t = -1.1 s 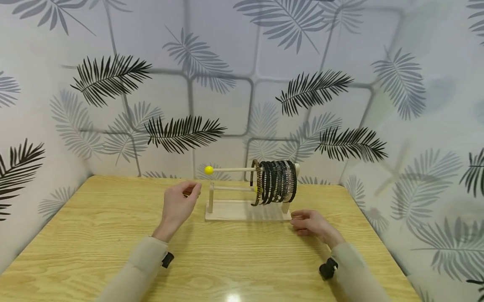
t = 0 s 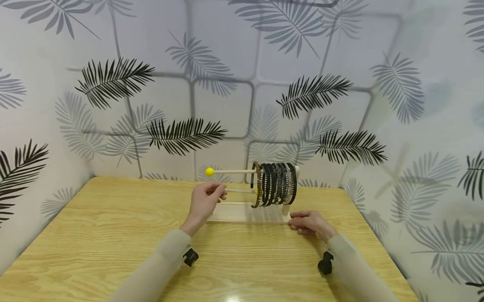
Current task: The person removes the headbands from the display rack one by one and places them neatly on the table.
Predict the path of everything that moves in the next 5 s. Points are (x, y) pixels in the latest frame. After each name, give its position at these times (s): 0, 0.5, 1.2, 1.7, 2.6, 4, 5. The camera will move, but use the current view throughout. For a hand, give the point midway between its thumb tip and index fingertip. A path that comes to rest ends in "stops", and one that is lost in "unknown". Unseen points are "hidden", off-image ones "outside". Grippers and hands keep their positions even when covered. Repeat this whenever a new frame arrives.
brown toothed headband: (258, 184) (258, 184) (258, 184) (258, 184) (258, 183) (246, 183) (225, 182)
left hand: (229, 184) (239, 185) (250, 184) (256, 185) (262, 182) (249, 181) (230, 175)

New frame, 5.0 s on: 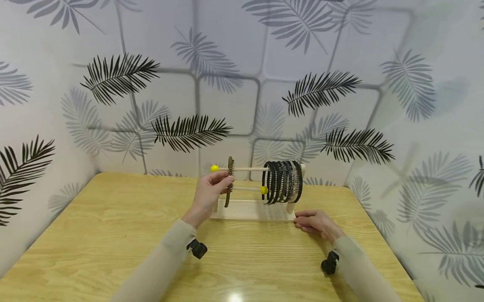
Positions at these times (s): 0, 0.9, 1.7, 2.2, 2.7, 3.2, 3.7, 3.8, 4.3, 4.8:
brown toothed headband: (230, 180) (219, 179) (210, 178) (204, 176) (193, 176) (182, 179) (174, 181) (171, 181) (160, 183) (151, 179)
left hand: (235, 173) (223, 170) (213, 167) (206, 168) (197, 169) (190, 171) (183, 173) (181, 172) (171, 172) (161, 172)

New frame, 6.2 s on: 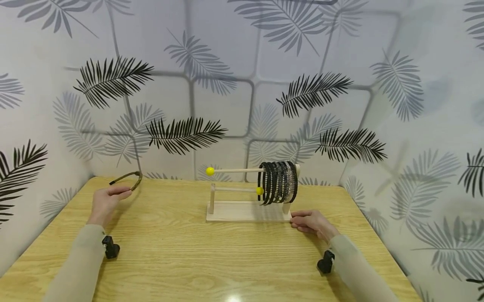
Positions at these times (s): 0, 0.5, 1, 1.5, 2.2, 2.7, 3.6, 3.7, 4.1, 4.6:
brown toothed headband: (129, 181) (125, 185) (123, 186) (117, 189) (116, 191) (112, 192) stops
left hand: (142, 186) (137, 190) (137, 192) (136, 193) (134, 188) (140, 184) (159, 179) (161, 178) (173, 176) (180, 175)

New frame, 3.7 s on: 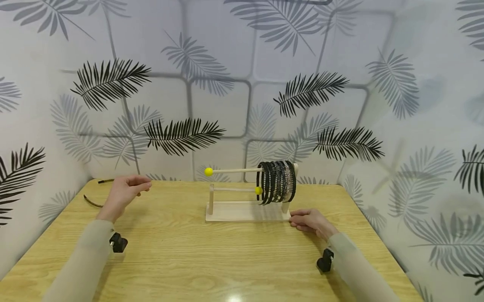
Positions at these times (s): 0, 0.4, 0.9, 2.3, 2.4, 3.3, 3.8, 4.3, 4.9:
left hand: (160, 179) (171, 177) (178, 175) (198, 175) (199, 174) (216, 178) (226, 183) (233, 186) (244, 185)

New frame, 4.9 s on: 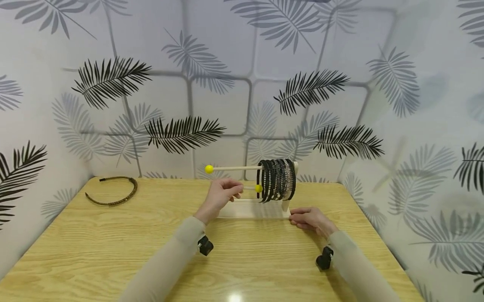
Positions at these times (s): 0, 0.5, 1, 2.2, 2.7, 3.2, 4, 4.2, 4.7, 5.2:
black toothed headband: (262, 180) (262, 180) (262, 180) (264, 180) (257, 178) (247, 178) (230, 179) (228, 179) (221, 180) (215, 180)
left hand: (245, 183) (251, 183) (258, 181) (268, 176) (260, 175) (249, 176) (233, 174) (231, 174) (225, 175) (219, 175)

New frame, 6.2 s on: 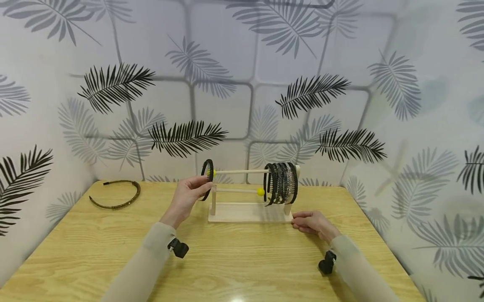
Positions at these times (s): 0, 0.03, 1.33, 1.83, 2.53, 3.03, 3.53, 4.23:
black toothed headband: (208, 179) (207, 179) (181, 182) (176, 184) (163, 190) (159, 192) (157, 193) (159, 196)
left hand: (215, 177) (215, 178) (196, 181) (190, 181) (184, 186) (181, 187) stops

